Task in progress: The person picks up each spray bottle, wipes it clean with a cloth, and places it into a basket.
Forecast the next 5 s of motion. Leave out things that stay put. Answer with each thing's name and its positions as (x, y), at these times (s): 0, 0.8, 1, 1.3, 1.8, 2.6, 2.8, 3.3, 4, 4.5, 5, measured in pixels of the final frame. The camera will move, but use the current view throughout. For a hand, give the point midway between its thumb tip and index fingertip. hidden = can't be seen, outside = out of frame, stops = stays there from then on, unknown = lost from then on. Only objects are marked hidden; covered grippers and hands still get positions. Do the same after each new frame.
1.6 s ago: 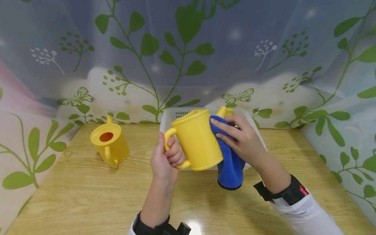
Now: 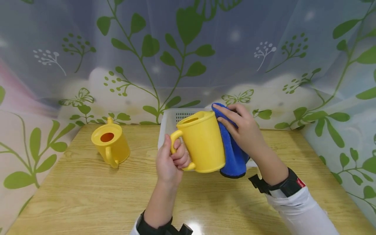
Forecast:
yellow watering can: (201, 142) (196, 138) (194, 137) (195, 137) (199, 140) (201, 141) (199, 140) (198, 139) (204, 143) (200, 141) (197, 139)
blue cloth: (233, 146) (228, 163) (227, 170) (228, 172) (230, 157) (234, 142) (230, 150) (227, 168) (239, 141) (230, 155) (230, 178)
left hand: (171, 141) (164, 141) (161, 140) (162, 140) (167, 141) (170, 142) (168, 141) (165, 141) (175, 144) (168, 143) (164, 142)
right hand: (214, 114) (216, 131) (218, 137) (220, 140) (217, 126) (221, 113) (217, 122) (218, 136) (224, 112) (220, 125) (223, 143)

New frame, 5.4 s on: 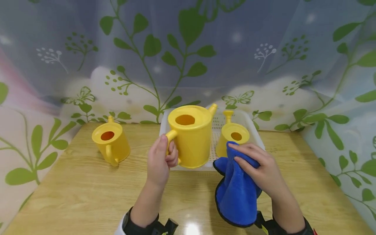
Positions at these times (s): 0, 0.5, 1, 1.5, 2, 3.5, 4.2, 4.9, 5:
yellow watering can: (191, 136) (183, 134) (189, 144) (189, 146) (190, 149) (192, 159) (184, 146) (187, 150) (186, 149)
blue cloth: (237, 188) (238, 184) (245, 179) (244, 178) (242, 178) (228, 163) (227, 157) (214, 151) (211, 149)
left hand: (170, 144) (180, 152) (189, 168) (189, 169) (191, 170) (202, 177) (194, 162) (196, 164) (197, 164)
right hand: (230, 151) (232, 149) (241, 144) (243, 143) (241, 143) (186, 157) (189, 153) (181, 141) (176, 139)

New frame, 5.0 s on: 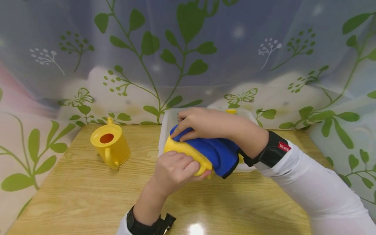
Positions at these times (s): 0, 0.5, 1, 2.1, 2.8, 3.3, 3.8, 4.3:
yellow watering can: (188, 152) (191, 155) (190, 148) (195, 156) (193, 151) (194, 151) (198, 156) (193, 150)
blue cloth: (214, 151) (219, 152) (246, 158) (222, 144) (248, 163) (236, 157) (228, 144) (235, 152)
left hand: (200, 168) (200, 169) (195, 165) (200, 172) (198, 169) (201, 171) (205, 175) (199, 170)
right hand: (177, 141) (179, 141) (207, 144) (184, 132) (213, 139) (204, 133) (188, 128) (201, 131)

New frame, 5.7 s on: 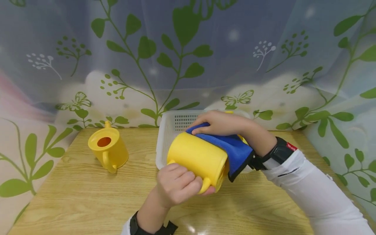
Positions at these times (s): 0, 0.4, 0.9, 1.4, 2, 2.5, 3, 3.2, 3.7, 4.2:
yellow watering can: (197, 159) (195, 158) (192, 157) (193, 157) (194, 160) (188, 159) (189, 158) (195, 162) (190, 159) (177, 148)
blue cloth: (230, 148) (234, 152) (241, 160) (244, 160) (233, 154) (250, 163) (247, 162) (240, 164) (238, 163) (258, 178)
left hand: (204, 181) (201, 180) (195, 176) (196, 176) (196, 180) (188, 176) (191, 177) (196, 180) (191, 175) (177, 162)
right hand: (189, 132) (193, 134) (209, 141) (210, 141) (194, 138) (214, 143) (212, 142) (204, 143) (204, 142) (234, 146)

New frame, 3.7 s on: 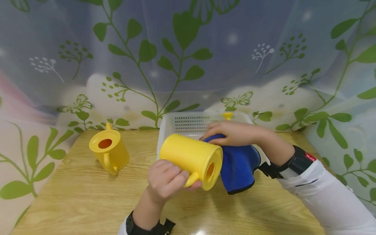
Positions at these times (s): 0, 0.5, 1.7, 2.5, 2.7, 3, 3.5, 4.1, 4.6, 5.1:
yellow watering can: (191, 159) (178, 149) (192, 137) (204, 140) (206, 141) stops
blue cloth: (238, 163) (258, 178) (270, 186) (270, 185) (270, 185) (269, 185) (269, 183) (270, 183) (271, 181) (270, 179)
left hand: (192, 175) (178, 162) (185, 134) (207, 142) (208, 144) (212, 152) (213, 161) (202, 148) (160, 139) (121, 143)
right hand: (204, 143) (234, 146) (257, 150) (257, 150) (256, 150) (256, 150) (255, 150) (257, 149) (258, 147) (259, 146)

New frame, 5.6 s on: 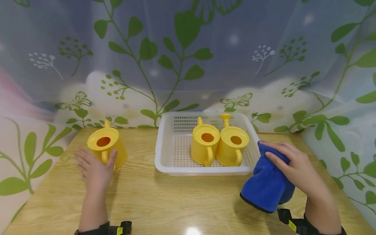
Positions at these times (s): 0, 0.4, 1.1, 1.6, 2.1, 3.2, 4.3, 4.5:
yellow watering can: (107, 147) (107, 148) (107, 148) (105, 150) (98, 145) (134, 138) (195, 149) (198, 152)
blue cloth: (267, 180) (267, 180) (267, 180) (268, 180) (267, 178) (267, 176) (253, 158) (234, 161)
left hand: (102, 148) (107, 152) (111, 155) (103, 150) (96, 147) (119, 141) (173, 140) (179, 142)
right hand: (258, 147) (258, 147) (257, 147) (258, 146) (260, 145) (261, 144) (253, 128) (225, 135)

